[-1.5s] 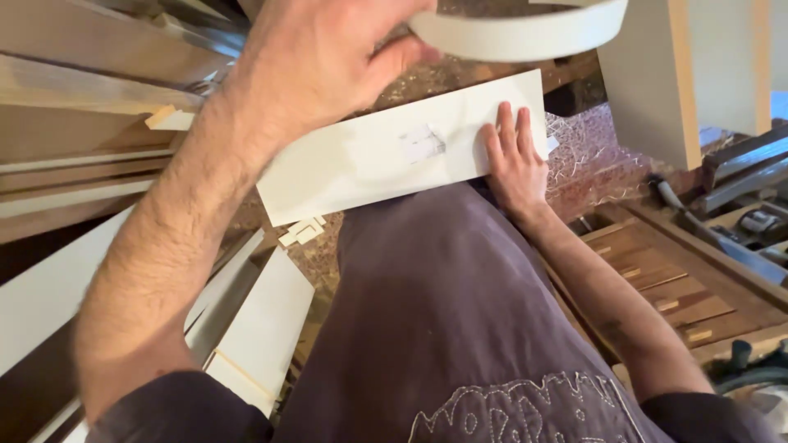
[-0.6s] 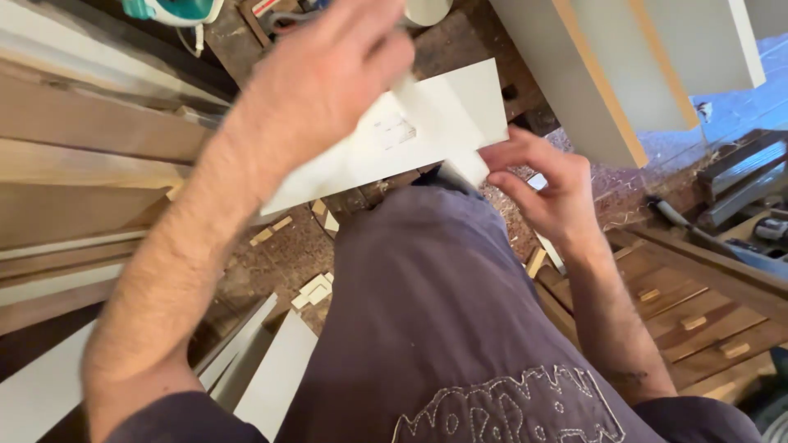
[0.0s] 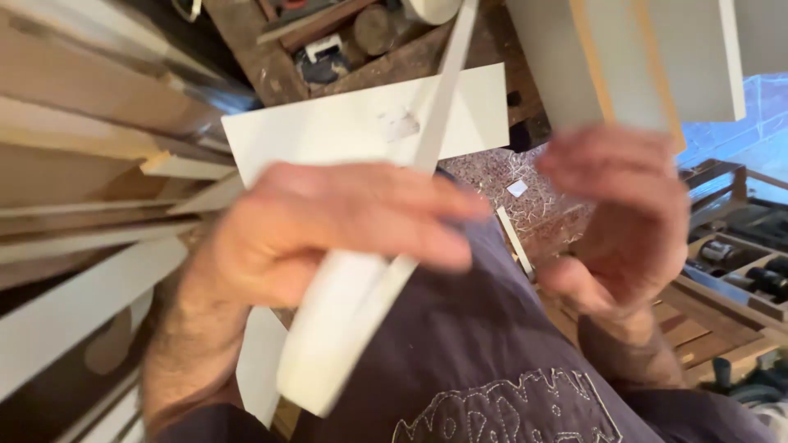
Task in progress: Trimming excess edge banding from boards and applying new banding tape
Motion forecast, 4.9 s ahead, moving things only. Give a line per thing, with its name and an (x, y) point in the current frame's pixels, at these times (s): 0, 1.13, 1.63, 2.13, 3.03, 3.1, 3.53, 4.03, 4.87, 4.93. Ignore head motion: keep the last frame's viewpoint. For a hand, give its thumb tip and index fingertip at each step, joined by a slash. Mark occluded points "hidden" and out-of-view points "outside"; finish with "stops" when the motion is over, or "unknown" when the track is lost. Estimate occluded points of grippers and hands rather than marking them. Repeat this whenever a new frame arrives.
roll of white edge banding tape: (425, 154) outside outside outside (365, 145) (357, 143) (365, 132) (357, 136) (159, 82) (171, 79)
right hand: (528, 277)/(537, 192) outside outside (318, 72)/(257, 45) (495, 112)/(497, 108) (489, 109)/(493, 106) (500, 108)/(508, 100) (496, 101)/(502, 98) (302, 105)/(320, 114) (301, 105)/(315, 111)

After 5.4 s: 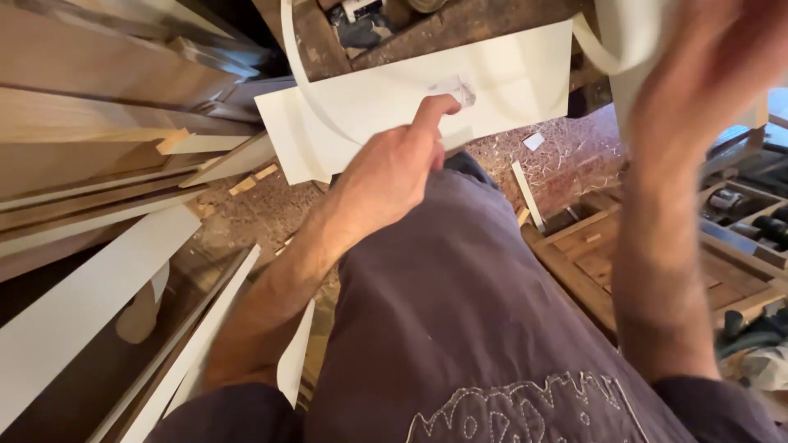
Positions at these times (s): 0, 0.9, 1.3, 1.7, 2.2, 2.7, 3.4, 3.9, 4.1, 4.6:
roll of white edge banding tape: (302, 84) (568, 128) (528, 166) (424, 130) (427, 128) (424, 132) (338, 121) (356, 91) (367, 57) (487, 125)
curled white edge banding strip: (606, 62) (520, 97) stops
curled white edge banding strip: hidden hidden hidden hidden hidden hidden hidden hidden (521, 82) (465, 105)
left hand: (425, 162)/(455, 115) (457, 111)/(409, 108) (376, 158)/(313, 167) (285, 161)/(279, 171) (284, 159)/(278, 171) (288, 162)/(284, 168) (305, 148)/(305, 162) (468, 131)/(467, 139) (485, 125)/(477, 137) (584, 274)/(562, 262)
right hand: (651, 25)/(619, 28) (729, 137)/(717, 140) (737, 163)/(736, 160) (574, 101)/(574, 100) (572, 95)/(575, 96) (575, 90)/(571, 92) (657, 34)/(665, 49) (504, 156)/(504, 176) (578, 119)/(569, 127) (637, 247)/(586, 203)

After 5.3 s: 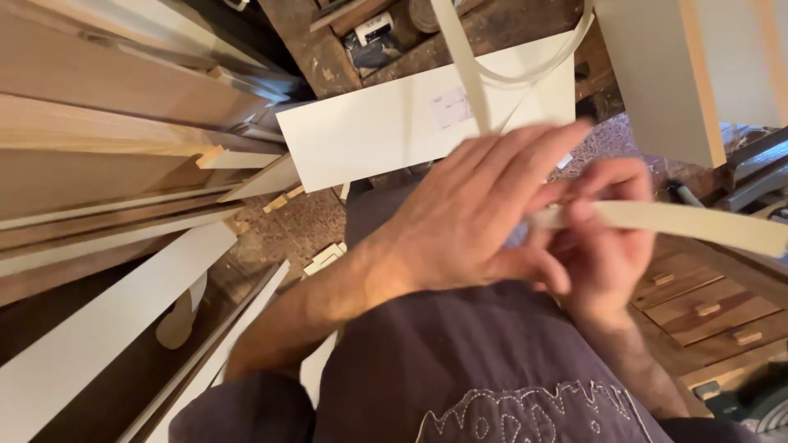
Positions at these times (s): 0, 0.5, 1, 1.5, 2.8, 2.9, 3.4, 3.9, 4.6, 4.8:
roll of white edge banding tape: (542, 217) (530, 184) (606, 195) (737, 213) (421, 138) (413, 133) (429, 129) (430, 125) (435, 87) (431, 100)
left hand: (563, 285)/(577, 132) (460, 147)/(470, 160) (527, 154)/(502, 157) (577, 207)/(501, 179) (357, 151)/(338, 160) (337, 141)/(315, 152) (309, 153)/(300, 161) (307, 150)/(298, 157) (278, 113)/(266, 120) (293, 117)/(284, 122)
right hand: (570, 206)/(583, 197) (558, 210)/(565, 197) unknown

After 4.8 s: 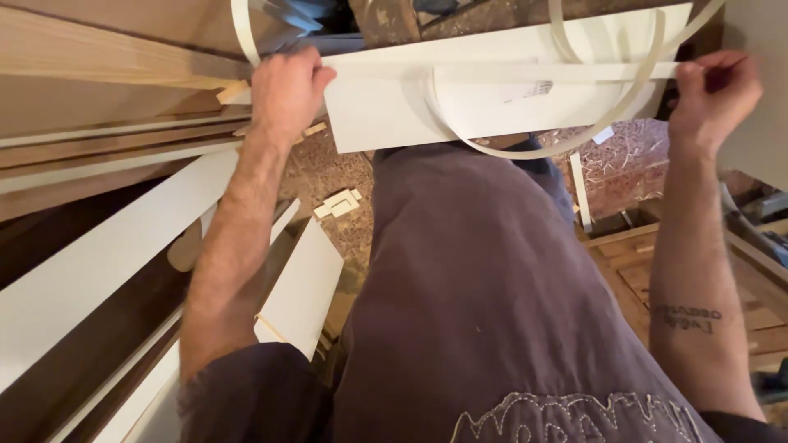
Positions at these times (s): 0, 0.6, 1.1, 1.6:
roll of white edge banding tape: (499, 74) (488, 124) (484, 120) (494, 118)
left hand: (332, 72)/(322, 76) (338, 135)/(324, 142) (337, 138)/(330, 145) (336, 141)/(330, 149)
right hand: (688, 73)/(702, 60) (673, 115)/(677, 100) (656, 91)/(672, 82) (659, 88)/(673, 81)

